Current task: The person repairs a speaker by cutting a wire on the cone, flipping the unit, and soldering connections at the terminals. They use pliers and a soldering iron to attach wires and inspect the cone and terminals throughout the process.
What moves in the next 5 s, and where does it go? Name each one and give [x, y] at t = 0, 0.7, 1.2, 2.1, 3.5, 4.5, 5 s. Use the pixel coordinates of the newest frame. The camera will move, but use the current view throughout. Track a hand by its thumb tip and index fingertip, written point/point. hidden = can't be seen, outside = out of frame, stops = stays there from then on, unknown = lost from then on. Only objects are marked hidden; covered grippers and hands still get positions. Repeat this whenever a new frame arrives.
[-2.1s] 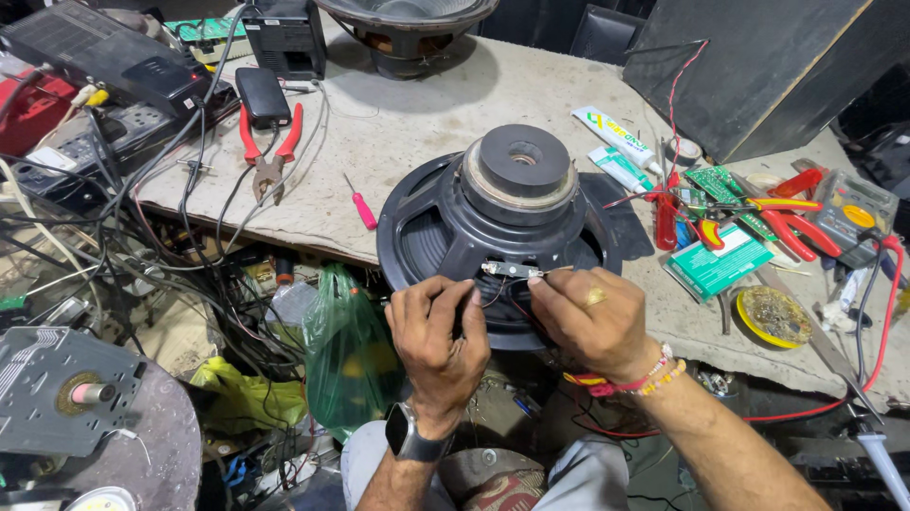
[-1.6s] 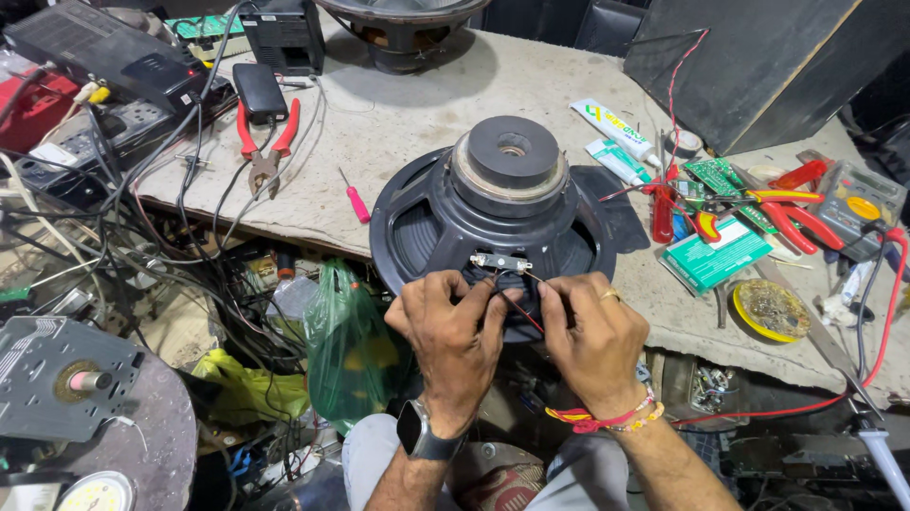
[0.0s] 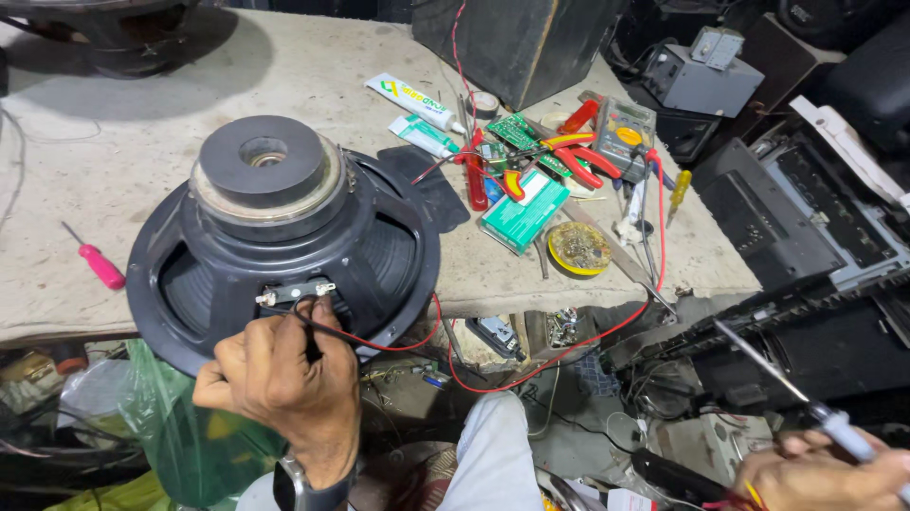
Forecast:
grey-handled soldering iron: [825, 417] [720, 315] [630, 227] [496, 279] [496, 291] [650, 255] [660, 252]
red and black lead wire: [435, 326] [450, 329] [436, 311] [449, 316] stops
left hand: [323, 306]/[313, 325] [317, 315]/[310, 334] [306, 306]/[298, 316] [319, 303]/[309, 312] [319, 311]/[312, 322] outside [238, 420]/[218, 401]
right hand: [876, 417]/[844, 413] [587, 199]/[603, 201] [615, 247]/[628, 237] [508, 295]/[524, 263] [512, 305]/[529, 281] [670, 283]/[670, 263] [678, 287]/[664, 273]

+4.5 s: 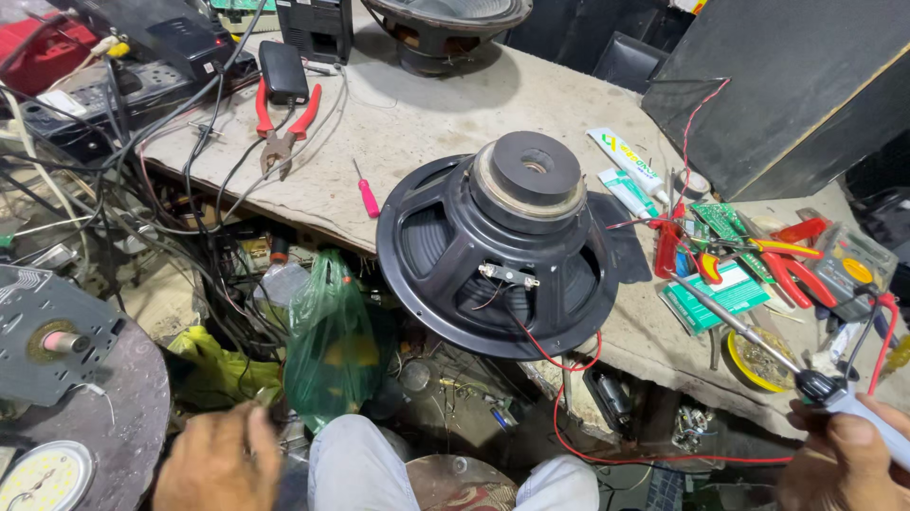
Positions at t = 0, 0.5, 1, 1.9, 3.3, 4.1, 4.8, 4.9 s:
grey-handled soldering iron: [828, 393] [825, 400] [809, 415] [806, 430] [781, 398] [682, 327] [668, 316] [666, 314]
left hand: [264, 415]/[249, 404] [419, 355]/[413, 334] [501, 304]/[490, 309] [478, 319]/[501, 289] [511, 298]/[517, 292] [515, 290]/[461, 259] stops
right hand: [849, 431]/[852, 411] [838, 446]/[822, 424] [820, 460]/[830, 440] [814, 478]/[803, 457] [800, 437]/[799, 422] [704, 334]/[714, 333] [691, 328]/[704, 319] [691, 326]/[700, 318]

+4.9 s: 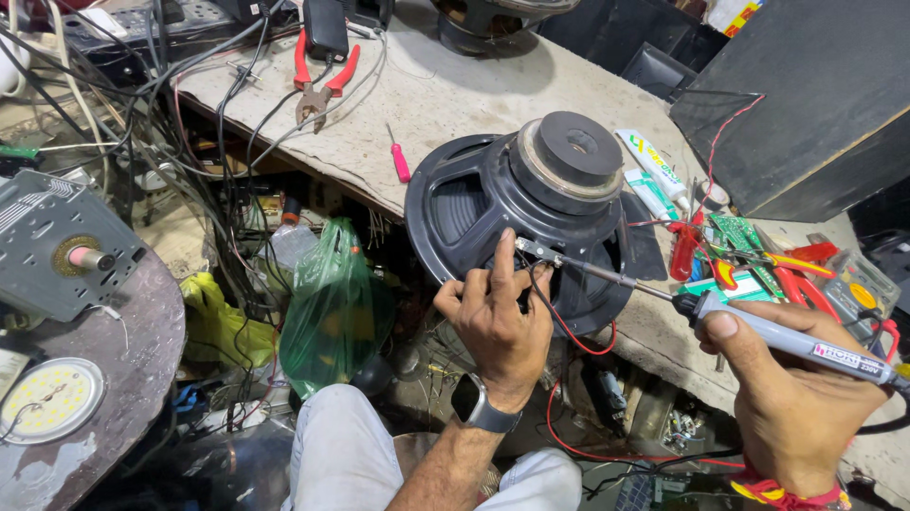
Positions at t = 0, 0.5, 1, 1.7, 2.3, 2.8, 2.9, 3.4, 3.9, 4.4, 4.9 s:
grey-handled soldering iron: [697, 305] [698, 305] [698, 306] [696, 303] [697, 304] [709, 306] [706, 315] [742, 337] outside outside [843, 506]
left hand: [547, 269]/[508, 230] [546, 266]/[506, 228] [547, 268]/[511, 232] [545, 267]/[512, 229] [547, 266]/[510, 230] [547, 264]/[508, 230] [547, 263]/[507, 231] [545, 269]/[506, 236] [557, 284]/[518, 244] [468, 310]/[433, 278] [484, 318]/[466, 295]
right hand: [722, 318]/[731, 312] [724, 317]/[734, 315] [726, 319]/[736, 316] [723, 315]/[735, 312] [723, 316]/[737, 313] [735, 322]/[751, 318] [727, 330]/[748, 326] [767, 360]/[785, 358] outside outside outside

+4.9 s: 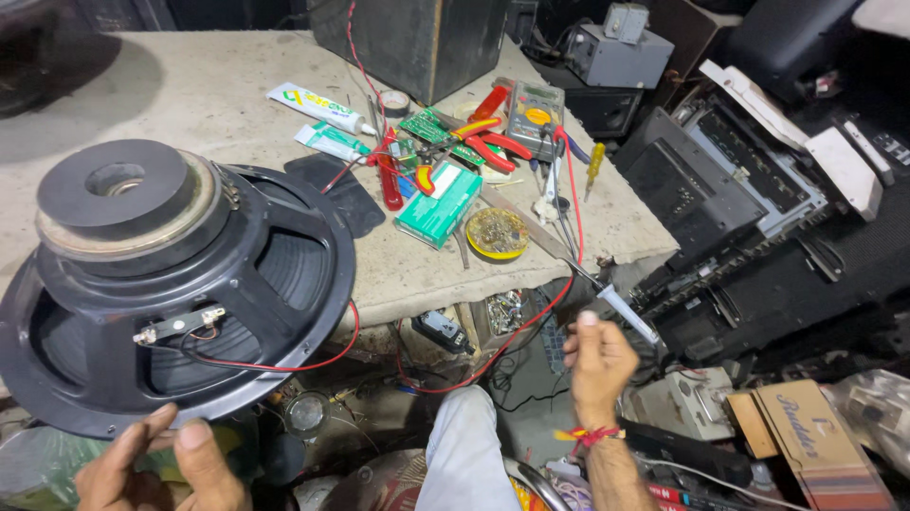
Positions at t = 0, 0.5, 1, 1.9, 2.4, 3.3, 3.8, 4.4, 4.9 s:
yellow-handled screwdriver: [593, 168] [590, 174] [539, 166] [531, 176] [561, 177] [239, 298] [217, 304] [414, 225] [563, 223]
left hand: [192, 432]/[140, 436] [198, 439]/[146, 455] [477, 289]/[408, 223] [501, 269]/[425, 198] [500, 273]/[437, 210] [166, 397]/[70, 414] [195, 366]/[74, 374] [224, 353]/[126, 351] [212, 356]/[135, 363]
right hand: [596, 303]/[582, 318] [585, 182]/[603, 191] [516, 176]/[526, 167] [512, 185]/[539, 183] [542, 177]/[565, 173] [279, 282]/[290, 243] [278, 279]/[296, 246] [473, 217]/[492, 180] [590, 230]/[590, 220]

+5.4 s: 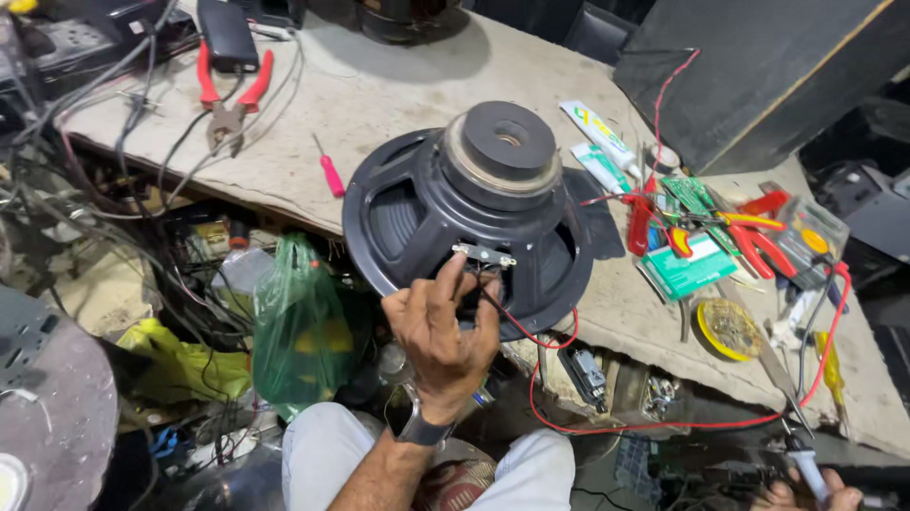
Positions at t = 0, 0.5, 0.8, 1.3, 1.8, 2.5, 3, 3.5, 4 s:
grey-handled soldering iron: [801, 449] [744, 413] [694, 380] [580, 346] [588, 313] [598, 316] [591, 320] [594, 322] [586, 333]
right hand: outside/[823, 468] [829, 423]/[799, 416] [744, 397]/[745, 381] [683, 350]/[687, 342] [708, 312]/[696, 320] [712, 306]/[704, 315] [707, 308]/[696, 315] [703, 311]/[693, 316] [693, 325]/[691, 325]

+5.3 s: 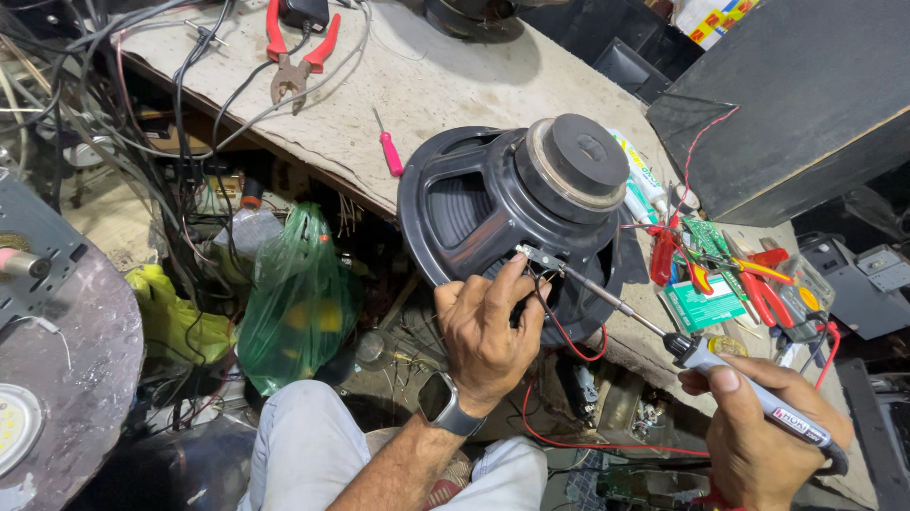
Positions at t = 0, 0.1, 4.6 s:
red and black lead wire: [601, 353] [603, 353] [619, 365]
right hand: [724, 368]/[717, 369] [725, 371]/[720, 372] outside

